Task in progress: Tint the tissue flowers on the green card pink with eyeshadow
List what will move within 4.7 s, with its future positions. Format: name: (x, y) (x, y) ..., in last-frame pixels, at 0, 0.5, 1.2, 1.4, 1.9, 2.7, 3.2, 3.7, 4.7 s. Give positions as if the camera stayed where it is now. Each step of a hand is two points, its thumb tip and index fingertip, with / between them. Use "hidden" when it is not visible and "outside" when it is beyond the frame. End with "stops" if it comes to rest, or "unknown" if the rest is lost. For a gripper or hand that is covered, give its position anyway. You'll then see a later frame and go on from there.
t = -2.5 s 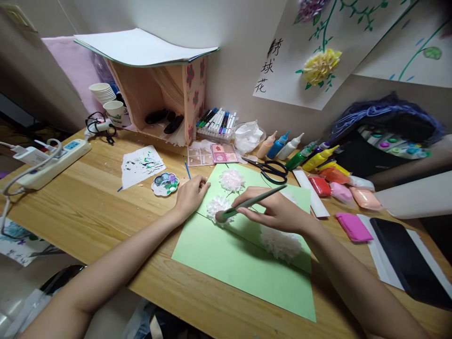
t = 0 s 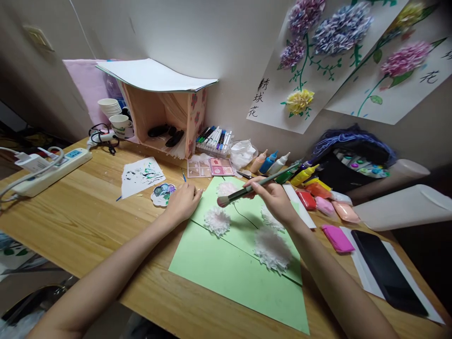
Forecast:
green-handled makeup brush: (256, 185) (243, 198) (249, 209) (258, 201) (265, 186) (237, 163) (250, 156) (243, 190) (241, 225)
left hand: (202, 189)/(196, 196) (203, 200)/(199, 201) (204, 200)/(200, 201) (204, 200)/(200, 201) (203, 199)/(201, 197) (205, 196)/(201, 182) stops
right hand: (250, 182)/(243, 186) (236, 202)/(230, 202) (243, 217)/(234, 215) (251, 209)/(244, 206) (253, 189)/(245, 186) (229, 165)/(227, 166) (245, 153)/(240, 162) (236, 192)/(230, 193) (232, 229)/(222, 226)

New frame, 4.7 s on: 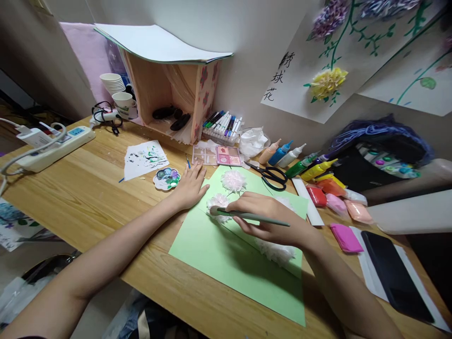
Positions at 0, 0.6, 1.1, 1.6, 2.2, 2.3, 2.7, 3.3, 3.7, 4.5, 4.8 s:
green-handled makeup brush: (246, 217) (270, 203) (265, 190) (265, 189) (269, 191) (269, 190) (256, 199) (267, 200) (261, 203) (264, 212) (265, 222)
right hand: (237, 220)/(226, 215) (256, 209)/(245, 205) (257, 198)/(249, 195) (256, 195)/(248, 192) (260, 197)/(254, 198) (260, 195)/(253, 195) (249, 201)/(242, 202) (260, 204)/(257, 209) (253, 207)/(249, 211) (258, 211)/(266, 223) (259, 220)/(269, 236)

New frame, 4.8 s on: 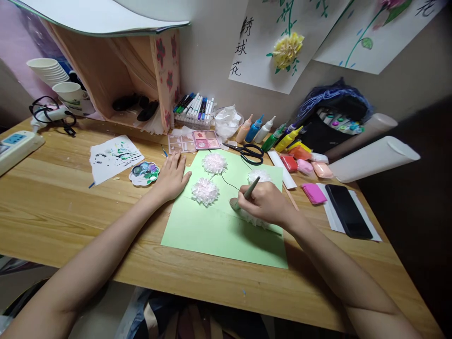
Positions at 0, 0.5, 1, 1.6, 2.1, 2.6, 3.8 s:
green-handled makeup brush: (245, 195) (260, 172) (227, 180) (238, 171) (304, 162) (377, 187) hidden
green card with tissue flowers: (234, 192) (234, 192) (234, 192) (234, 192) (235, 188) (246, 206) hidden
left hand: (190, 172)/(185, 157) (189, 172)/(184, 157) (189, 172)/(184, 158) (189, 173)/(184, 158) (189, 174)/(186, 177) (184, 192)/(182, 196) unknown
right hand: (240, 195)/(250, 206) (255, 167)/(248, 178) (218, 181)/(211, 181) (227, 173)/(218, 173) (295, 161)/(283, 154) (361, 178)/(347, 169) unknown

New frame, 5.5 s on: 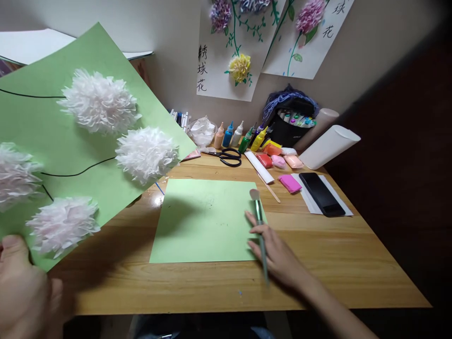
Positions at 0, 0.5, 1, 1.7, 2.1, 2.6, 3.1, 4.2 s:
green-handled makeup brush: (260, 231) (178, 251) (172, 245) (298, 176) (262, 170) (253, 181) (260, 176) (211, 149)
green card with tissue flowers: hidden hidden hidden (224, 200) (220, 198) (213, 197) (199, 193) (180, 187)
right hand: (249, 242)/(250, 235) (136, 290)/(135, 270) (162, 241)/(165, 245) (277, 178)/(289, 182) (245, 176)/(259, 177) (251, 191)/(247, 193) (253, 178)/(250, 181) (205, 146)/(208, 158)

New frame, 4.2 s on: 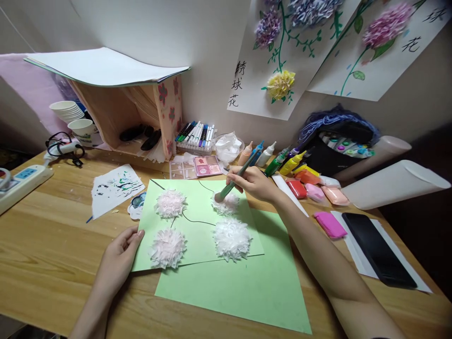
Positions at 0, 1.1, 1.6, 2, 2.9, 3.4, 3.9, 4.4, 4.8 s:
green-handled makeup brush: (237, 176) (215, 164) (216, 154) (219, 154) (251, 170) (250, 179) (254, 180) (219, 158) (221, 158)
right hand: (231, 173)/(232, 185) (207, 164)/(209, 167) (210, 152)/(212, 159) (215, 149)/(215, 157) (243, 167)/(244, 176) (243, 182)/(241, 185) (246, 184)/(242, 186) (214, 156)/(213, 162) (217, 156)/(216, 161)

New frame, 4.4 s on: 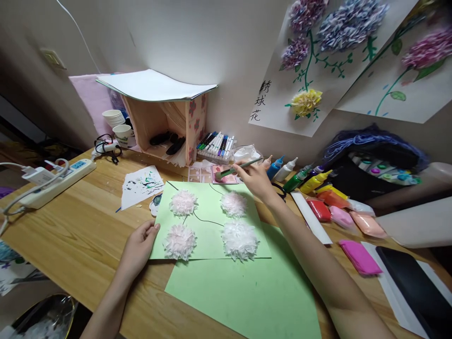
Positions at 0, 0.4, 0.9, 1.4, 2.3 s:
green-handled makeup brush: (238, 168) (239, 167) (262, 173) (281, 196) (280, 183)
right hand: (233, 165)/(232, 170) (236, 165)/(234, 170) (258, 168)/(254, 177) (275, 190)/(271, 199) (272, 182)/(266, 184)

